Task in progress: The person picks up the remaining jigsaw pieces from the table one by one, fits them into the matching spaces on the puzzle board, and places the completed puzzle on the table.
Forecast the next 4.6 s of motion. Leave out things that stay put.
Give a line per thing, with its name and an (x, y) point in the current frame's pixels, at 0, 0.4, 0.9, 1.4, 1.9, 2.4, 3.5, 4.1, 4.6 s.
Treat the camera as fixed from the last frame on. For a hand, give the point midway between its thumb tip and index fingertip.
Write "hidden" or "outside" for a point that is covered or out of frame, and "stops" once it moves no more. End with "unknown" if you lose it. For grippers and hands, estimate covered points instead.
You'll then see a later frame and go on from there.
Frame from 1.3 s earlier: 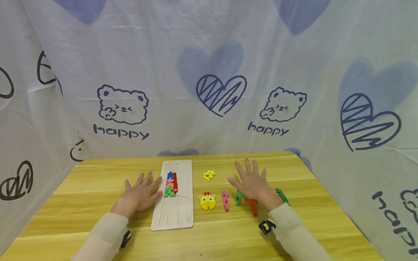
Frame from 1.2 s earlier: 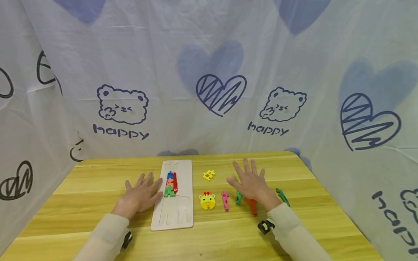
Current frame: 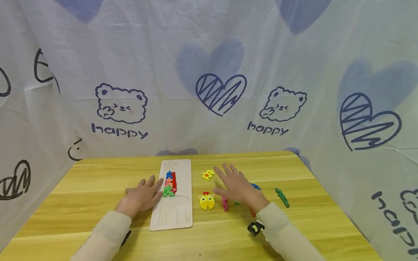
yellow giraffe head puzzle piece: (206, 201) (206, 201) (206, 201) (206, 201) (206, 200) (205, 196) (186, 176) (180, 175) (177, 172)
right hand: (212, 176) (205, 183) (201, 195) (201, 200) (201, 199) (200, 195) (182, 175) (176, 173) (174, 170)

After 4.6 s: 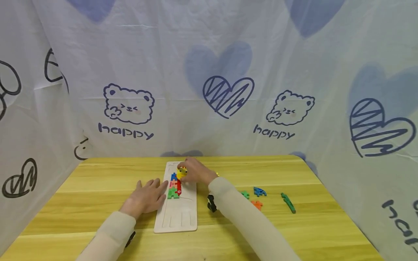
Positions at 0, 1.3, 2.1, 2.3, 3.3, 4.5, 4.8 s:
yellow giraffe head puzzle piece: (182, 173) (176, 169) stops
right hand: (179, 172) (174, 168) stops

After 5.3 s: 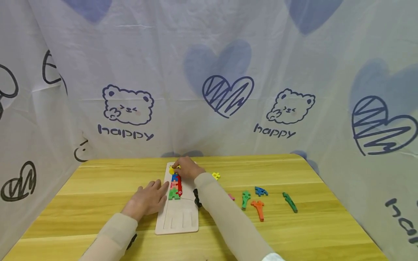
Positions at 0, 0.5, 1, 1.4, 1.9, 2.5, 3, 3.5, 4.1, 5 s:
yellow puzzle piece with red spot: (216, 175) (216, 175) (216, 175) (216, 175) (216, 175) (214, 179) (215, 180) (213, 181) (209, 181) (199, 186)
right hand: (173, 167) (173, 167) (176, 168) (186, 170) (204, 173) (209, 178) (208, 179) (207, 177) (203, 178) (193, 183)

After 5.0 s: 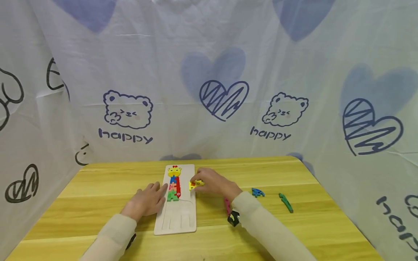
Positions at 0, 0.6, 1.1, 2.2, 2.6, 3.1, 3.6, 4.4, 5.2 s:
yellow puzzle piece with red spot: (195, 185) (190, 189) (184, 194) (177, 197) (174, 200) (173, 202) (172, 203) (176, 203) (176, 202)
right hand: (191, 184) (186, 189) (182, 192) (176, 196) (173, 199) stops

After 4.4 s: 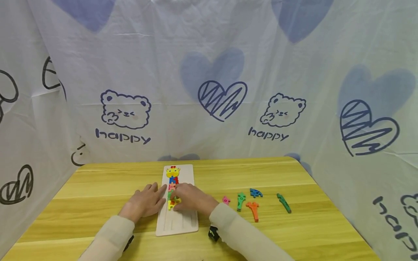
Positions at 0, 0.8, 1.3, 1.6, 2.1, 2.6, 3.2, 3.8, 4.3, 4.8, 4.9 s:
right hand: (173, 201) (172, 201) (173, 201) (173, 201) (174, 201) (178, 197) (193, 193) (206, 192) (217, 192) (221, 199) (222, 200)

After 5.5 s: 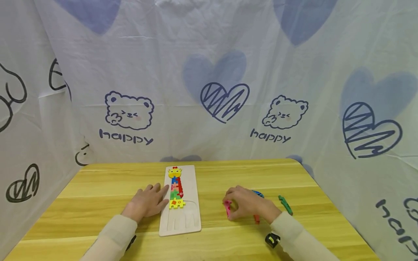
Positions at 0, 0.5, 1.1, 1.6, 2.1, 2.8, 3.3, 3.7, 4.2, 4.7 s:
pink giraffe leg puzzle piece: (227, 208) (227, 209) (220, 209) (208, 212) (198, 212) (186, 214) (178, 214) (175, 215) (173, 217) (171, 217)
right hand: (223, 207) (222, 207) (215, 206) (204, 208) (194, 209) (183, 211) (176, 213) (172, 214) (170, 216) (169, 216)

